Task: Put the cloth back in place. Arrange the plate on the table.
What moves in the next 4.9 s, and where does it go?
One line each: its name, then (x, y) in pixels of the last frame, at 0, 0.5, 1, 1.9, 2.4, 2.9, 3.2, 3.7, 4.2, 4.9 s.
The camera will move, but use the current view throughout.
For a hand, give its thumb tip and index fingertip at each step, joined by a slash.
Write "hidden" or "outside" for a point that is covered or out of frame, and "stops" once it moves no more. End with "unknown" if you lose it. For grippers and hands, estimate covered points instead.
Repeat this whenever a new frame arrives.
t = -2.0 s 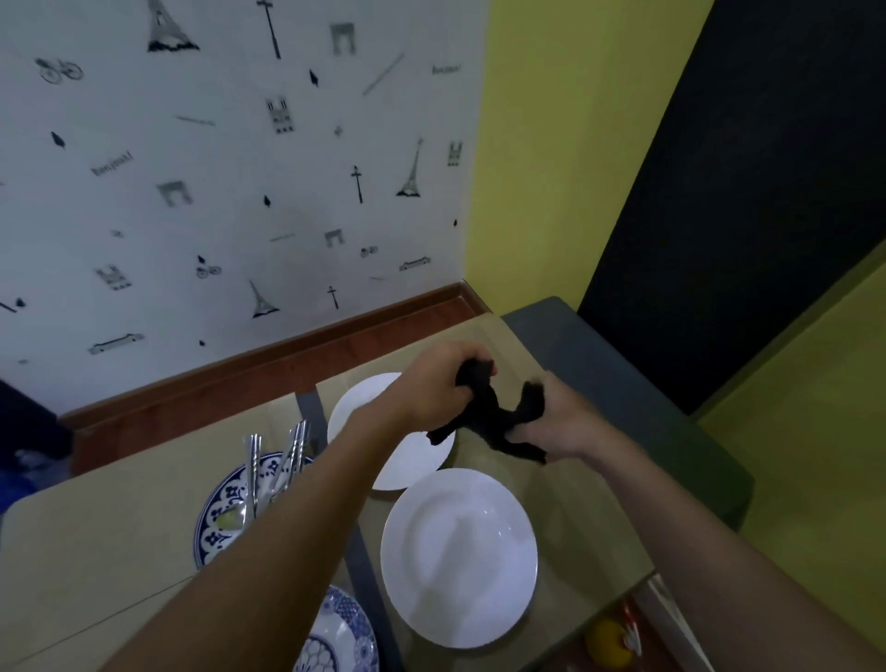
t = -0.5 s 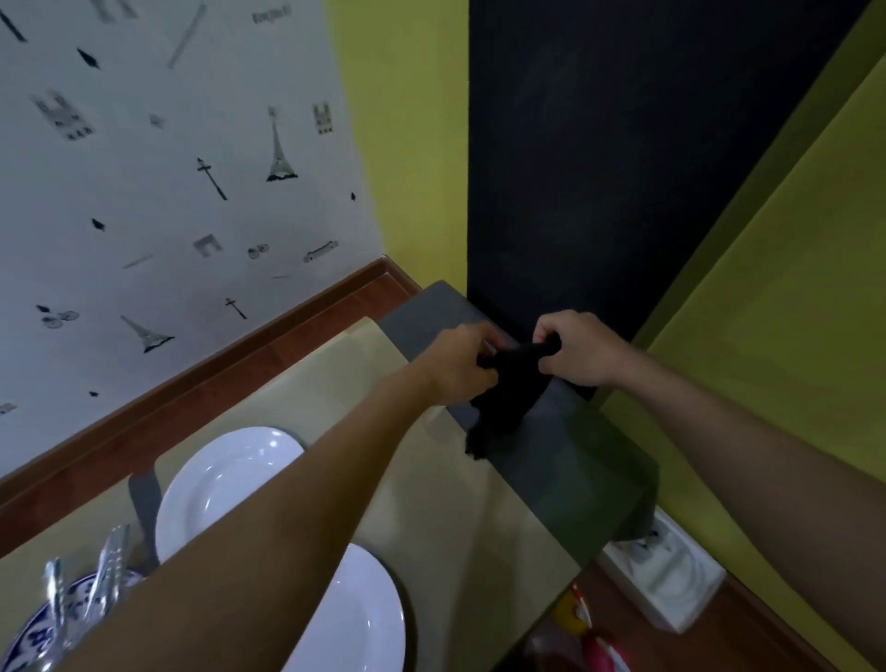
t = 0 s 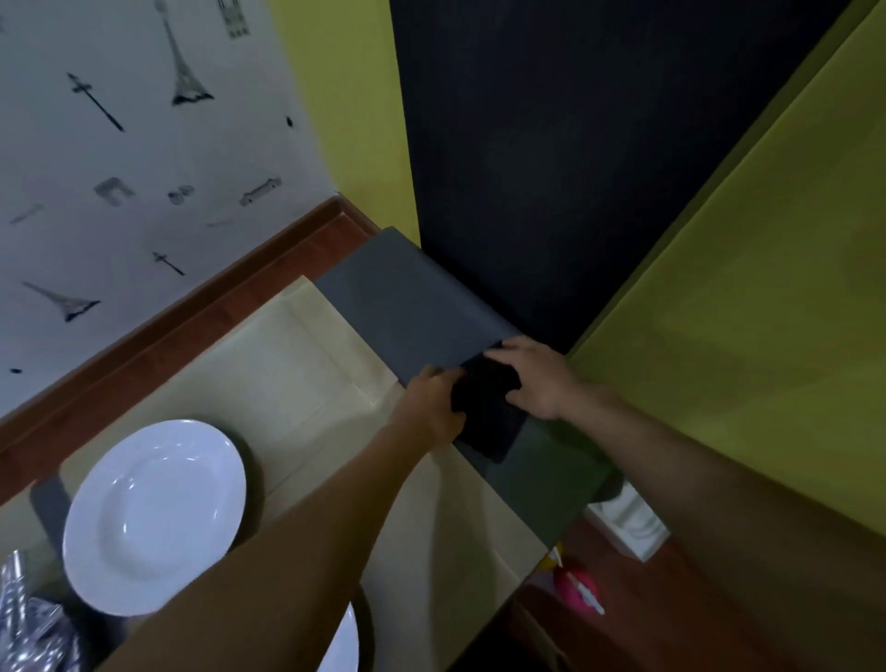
black cloth: (487, 405) (493, 390) (486, 388) (508, 360) stops
left hand: (458, 413)/(463, 376) (473, 400)/(484, 364) (467, 388)/(464, 344) (237, 450)/(221, 408) (51, 590)/(42, 543) outside outside outside outside outside
right hand: (510, 393)/(489, 350) (511, 387)/(498, 353) (487, 368)/(488, 332) (284, 426)/(299, 370) (105, 555)/(135, 488) outside/(81, 639) outside/(85, 667) outside/(25, 663) outside outside

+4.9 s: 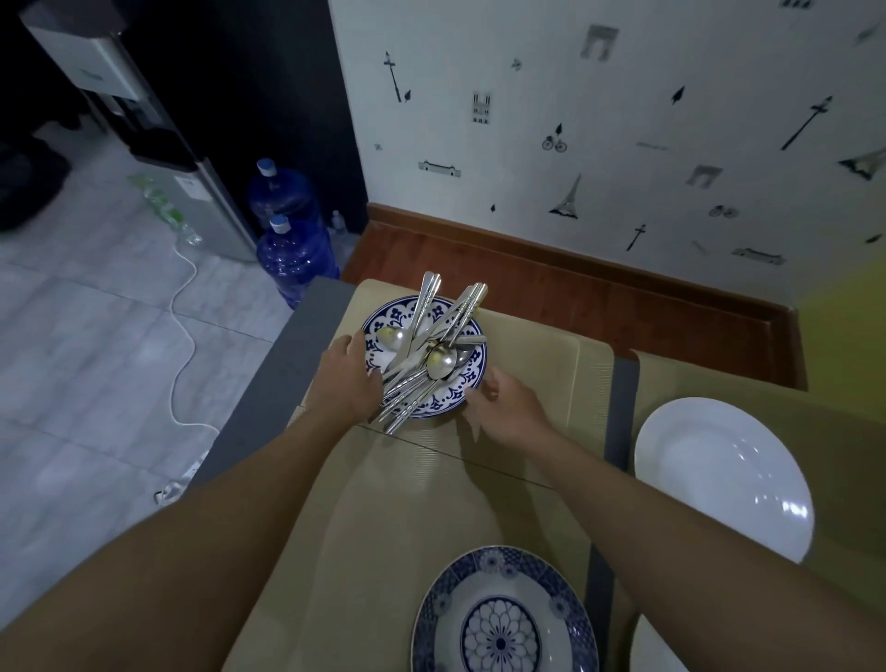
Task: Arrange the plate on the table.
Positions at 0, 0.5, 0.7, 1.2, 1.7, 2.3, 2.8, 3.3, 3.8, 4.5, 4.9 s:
blue-rimmed plate with flower center: (501, 630) (501, 630) (501, 630) (493, 631) (416, 594) (344, 555) (342, 557) (327, 551) stops
white plate: (723, 481) (723, 481) (723, 481) (723, 481) (723, 481) (723, 481) (723, 481) (723, 481) (723, 481) (724, 477) (747, 442)
left hand: (377, 369)/(361, 337) (415, 491)/(402, 454) (427, 560)/(411, 519) (447, 637)/(433, 585) (347, 590)/(353, 542) (260, 547)/(281, 506) (268, 544)/(277, 503) (425, 509)/(413, 460) (618, 509)/(602, 458) (665, 490)/(648, 452) (679, 453)/(663, 417)
right hand: (467, 385)/(469, 377) (513, 500)/(522, 461) (532, 547)/(538, 505) (553, 609)/(534, 588) (485, 571)/(458, 542) (406, 525)/(387, 504) (399, 527)/(386, 501) (474, 537)/(506, 476) (650, 529)/(680, 486) (791, 529)/(803, 493) (808, 489)/(819, 453)

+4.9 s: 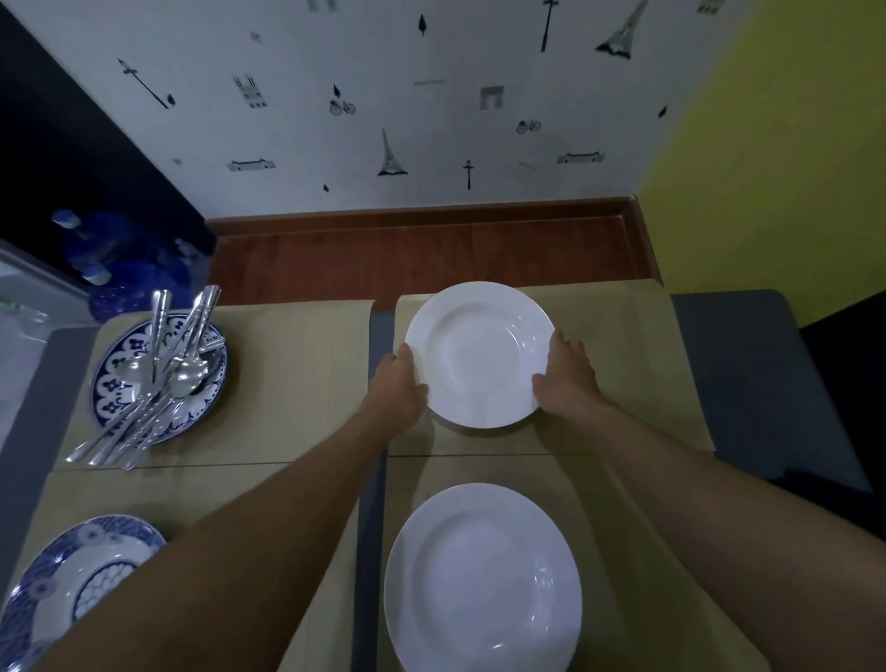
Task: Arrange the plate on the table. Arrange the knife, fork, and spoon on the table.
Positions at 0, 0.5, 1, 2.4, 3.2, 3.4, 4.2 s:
white plate: (482, 586) (482, 586) (482, 586) (505, 632) (505, 614) stops
left hand: (425, 386)/(412, 357) (440, 393)/(426, 358) (422, 488)/(413, 448) (440, 575)/(451, 518) (419, 490)/(406, 436) (387, 461)/(370, 412) (228, 415)/(222, 379)
right hand: (541, 378)/(553, 341) (526, 379)/(561, 332) (507, 488)/(536, 448) (570, 588)/(555, 530) (450, 480)/(494, 422) (420, 455)/(459, 398) (283, 399)/(320, 365)

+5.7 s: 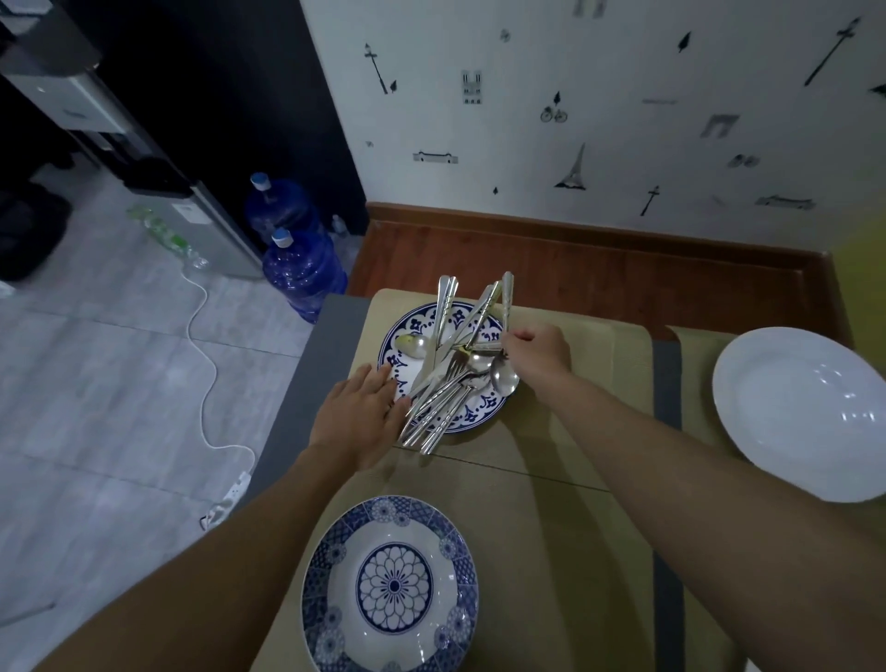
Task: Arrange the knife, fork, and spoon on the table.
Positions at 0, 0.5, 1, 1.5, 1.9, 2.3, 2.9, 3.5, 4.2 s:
silver spoon: (505, 342) (557, 385) (584, 401) (636, 430) (646, 432) (642, 434) stops
silver fork: (473, 330) (472, 332) (477, 323) (575, 394) (594, 419) (599, 419) (608, 418) (616, 423) (623, 426)
left hand: (405, 392)/(397, 375) (469, 341)/(464, 339) (473, 337)/(472, 333) (569, 401)/(569, 400) (588, 430)/(573, 430) (588, 439)/(590, 388) (598, 441)/(595, 386) (601, 452)/(599, 394) (605, 458)/(602, 392)
right hand: (506, 337)/(501, 351) (556, 376)/(552, 380) (583, 394)/(578, 398) (634, 424)/(630, 430) (627, 441)/(644, 434) (625, 454)/(644, 401) (632, 466)/(634, 404) stops

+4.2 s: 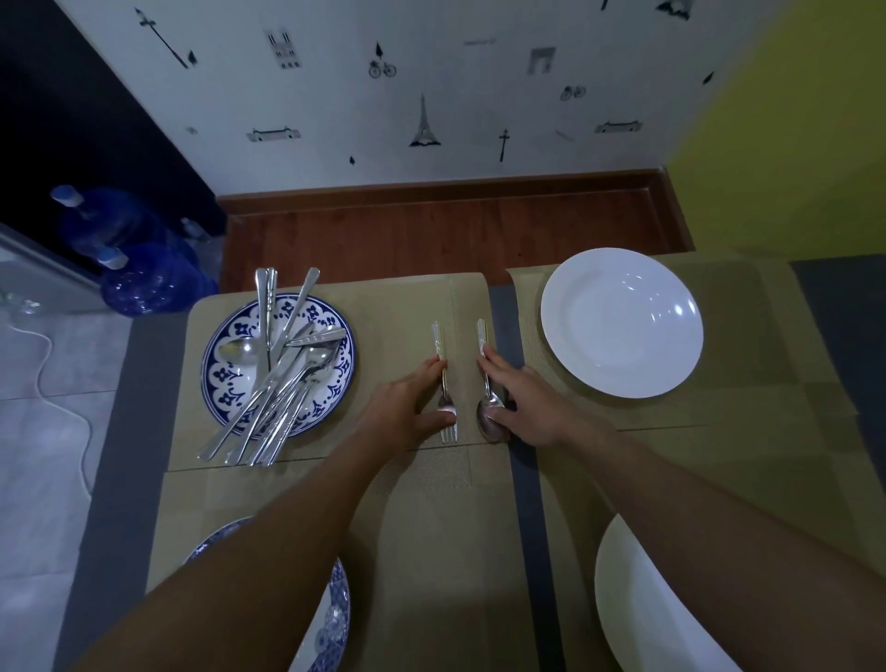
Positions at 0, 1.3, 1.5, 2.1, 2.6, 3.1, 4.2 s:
silver table knife: (262, 330) (262, 330) (262, 330) (262, 330) (252, 330) (224, 308) (407, 375)
left hand: (454, 415)/(443, 351) (267, 384)/(268, 370) (234, 395)/(244, 410) (251, 357)/(250, 358) (263, 345)/(258, 343) (236, 322)/(231, 319) (416, 381)/(406, 385)
right hand: (487, 411)/(480, 354) (398, 408)/(406, 363) (369, 475)/(375, 417) (380, 531)/(386, 469) (380, 533)/(386, 469) (379, 533)/(385, 468) (437, 535)/(451, 461)

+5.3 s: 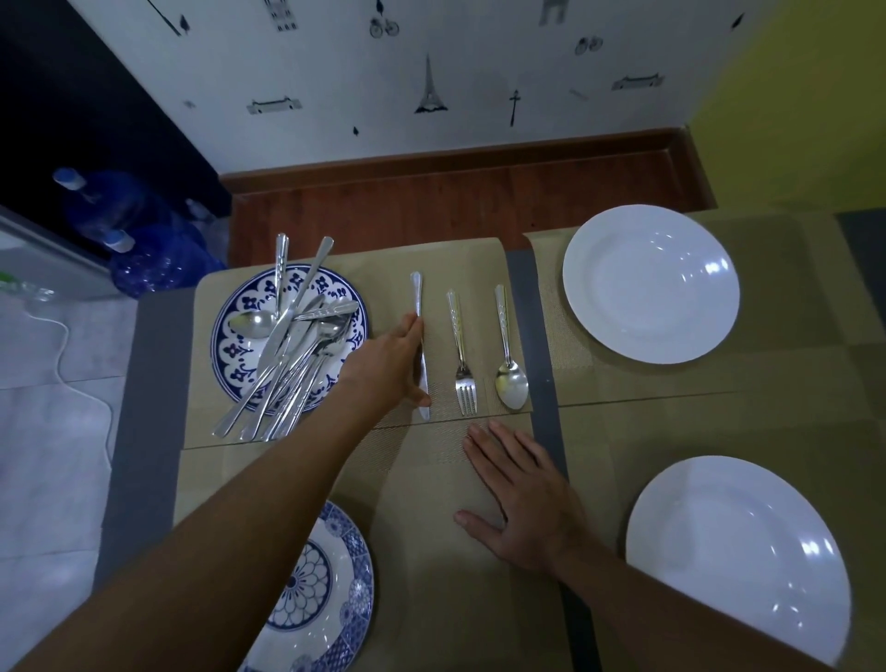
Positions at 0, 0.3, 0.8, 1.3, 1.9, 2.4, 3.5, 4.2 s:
left hand: (427, 408)/(419, 316) (428, 407)/(418, 314) (428, 407)/(422, 317) (390, 381)/(391, 353) (239, 366)/(247, 364) (230, 384)/(238, 360) stops
right hand: (459, 507)/(471, 433) (459, 508)/(471, 433) (457, 510)/(469, 434) (456, 471)/(463, 437) (359, 346)/(365, 345) (333, 316)/(344, 295) (313, 339)/(326, 343) (319, 347)/(316, 353)

